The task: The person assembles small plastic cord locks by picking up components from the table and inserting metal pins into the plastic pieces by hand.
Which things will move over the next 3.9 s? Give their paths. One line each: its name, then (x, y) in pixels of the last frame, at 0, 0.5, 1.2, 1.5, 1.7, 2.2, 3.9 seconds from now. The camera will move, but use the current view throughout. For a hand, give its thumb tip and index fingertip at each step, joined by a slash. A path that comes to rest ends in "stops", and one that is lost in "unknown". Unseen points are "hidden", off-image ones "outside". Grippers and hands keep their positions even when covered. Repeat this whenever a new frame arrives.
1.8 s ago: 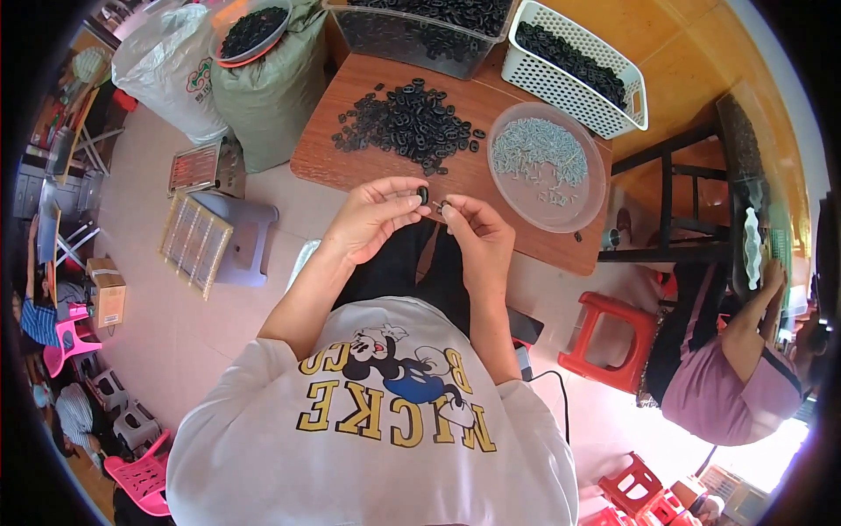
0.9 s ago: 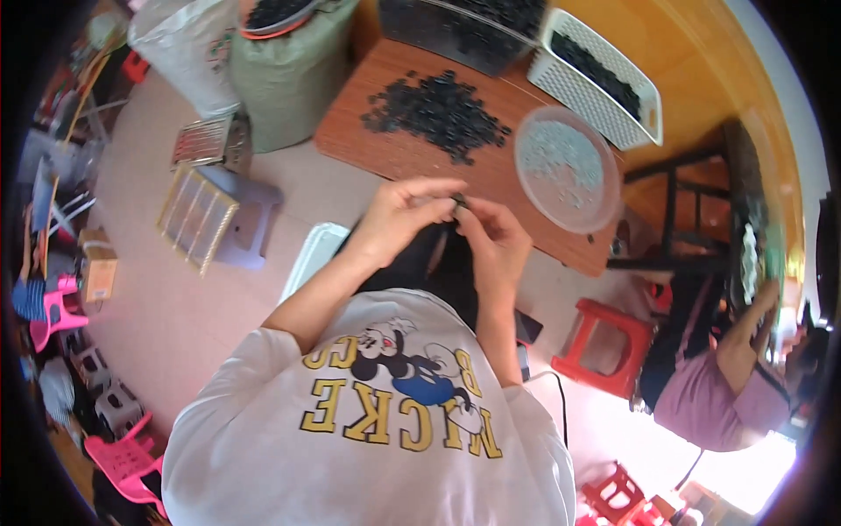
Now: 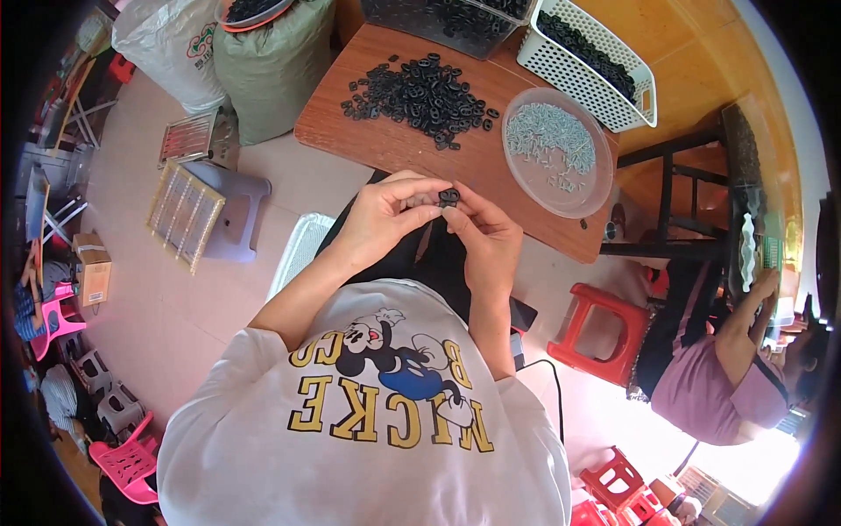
black oval plastic cord lock shell: (449, 196) (443, 199) (738, 111) hidden hidden hidden hidden
small black plastic cord lock insert: hidden hidden hidden hidden (454, 145) (455, 156) (524, 217)
left hand: (437, 215)/(448, 187) (431, 208)/(439, 189) (398, 232)/(404, 221) (402, 232)/(406, 223) (400, 233)/(406, 225) (392, 231)/(401, 224) (496, 170)/(504, 168)
right hand: (449, 213)/(458, 186) (447, 209)/(450, 191) (722, 111)/(743, 117) (568, 96)/(576, 89) (464, 148)/(468, 139) (458, 160)/(466, 154) (526, 224)/(531, 210)

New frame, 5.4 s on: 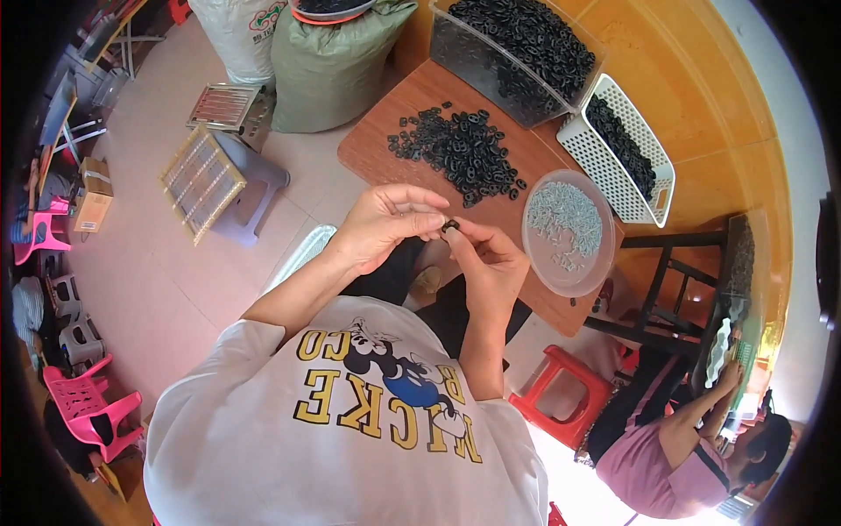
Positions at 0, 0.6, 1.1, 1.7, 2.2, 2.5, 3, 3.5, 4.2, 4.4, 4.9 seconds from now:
small black plastic cord lock insert: (451, 225) (446, 231) (446, 239) (461, 244) (482, 229) (479, 225) (469, 234) (466, 238) (466, 240) hidden hidden
black oval plastic cord lock shell: hidden hidden hidden hidden (455, 184) (460, 208) (465, 212) (473, 222) (472, 233) (471, 234) (471, 240)
left hand: (432, 218)/(441, 203) (436, 230)/(443, 215) (438, 237)/(443, 223) (449, 168)/(449, 155) (453, 189)/(455, 182) (451, 207)/(462, 196) (455, 209)/(462, 200) (462, 222)/(468, 214) (456, 233)/(464, 221) (458, 245)/(467, 225) (455, 251)/(469, 230)
right hand: (453, 234)/(458, 222) (446, 239)/(448, 231) (447, 247)/(449, 240) (461, 250)/(464, 242) (484, 235)/(486, 228) (479, 232)/(483, 221) (477, 241)/(478, 235) (473, 242)/(473, 240) (474, 243)/(477, 235) (474, 247)/(482, 225) (469, 256)/(479, 231)

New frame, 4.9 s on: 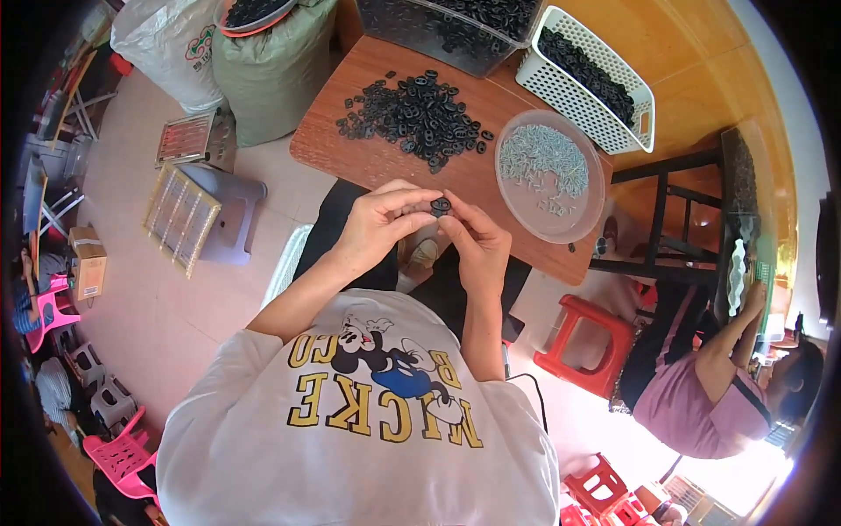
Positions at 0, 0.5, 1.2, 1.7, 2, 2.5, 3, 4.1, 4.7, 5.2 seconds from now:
black oval plastic cord lock shell: (440, 205) (437, 205) (422, 205) (678, 82) hidden hidden hidden hidden hidden hidden
small black plastic cord lock insert: hidden hidden hidden hidden hidden (438, 167) (449, 173) (433, 230) (448, 239) (453, 240)
left hand: (426, 221)/(436, 196) (424, 218)/(432, 196) (409, 209)/(416, 187) (369, 240)/(373, 234) (377, 252)/(382, 247) (382, 263)/(386, 256) (398, 238)/(406, 231) (423, 231)/(426, 225) (445, 237)/(450, 228) (534, 165)/(539, 162)
right hand: (442, 223)/(448, 194) (439, 220)/(443, 195) (431, 220)/(435, 200) (683, 99)/(697, 99) (490, 158)/(492, 148) (440, 173)/(451, 169) (449, 182)/(454, 180) (436, 248)/(439, 237) (449, 248)/(450, 240) (453, 246)/(456, 238)

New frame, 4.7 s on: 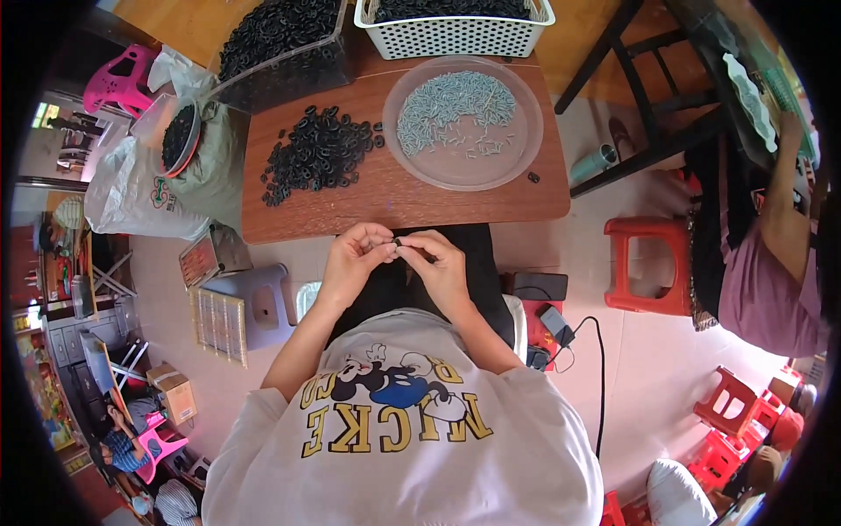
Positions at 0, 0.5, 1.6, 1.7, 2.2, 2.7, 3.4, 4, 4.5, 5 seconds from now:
small black plastic cord lock insert: (397, 242) (414, 237) (412, 239) (411, 219) (346, 215) (351, 222) (358, 223) (368, 227) (381, 223) (371, 202)
small metal pin: hidden hidden (393, 155) (371, 175) (337, 212) (348, 228) (357, 229) (363, 228) (375, 223) (366, 204)
left hand: (388, 243)/(390, 232) (431, 124)/(434, 117) (384, 156)/(392, 148) (356, 182)/(363, 173) (323, 219)/(326, 205) (334, 226)/(337, 204) (341, 224)/(345, 201) (334, 222)/(334, 201) (348, 189)/(347, 175) (335, 192)/(335, 182)
right hand: (404, 249)/(401, 241) (417, 243)/(416, 234) (419, 241)/(413, 232) (417, 224)/(413, 214) (351, 221)/(349, 209) (356, 228)/(355, 217) (364, 226)/(367, 218) (371, 230)/(372, 224) (387, 226)/(388, 220) (376, 207)/(375, 201)

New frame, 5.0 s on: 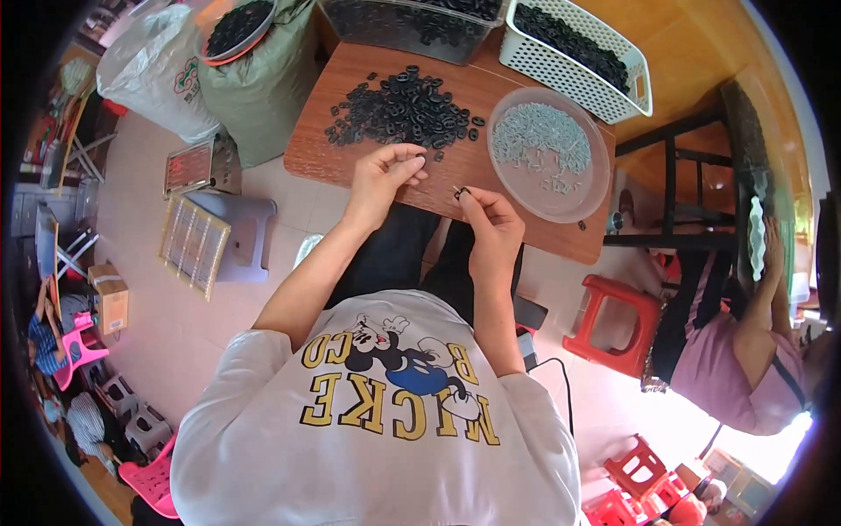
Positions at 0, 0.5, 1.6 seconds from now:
small black plastic cord lock insert: (463, 192) (444, 196) (433, 201)
small metal pin: (456, 191) (437, 196) (434, 192)
black oval plastic cord lock shell: (420, 155) (422, 179) (423, 182)
left hand: (420, 163)/(421, 154) (408, 180)/(417, 167) (411, 186)/(417, 177)
right hand: (466, 198)/(465, 192) (450, 202)/(449, 192) (442, 203)/(441, 193)

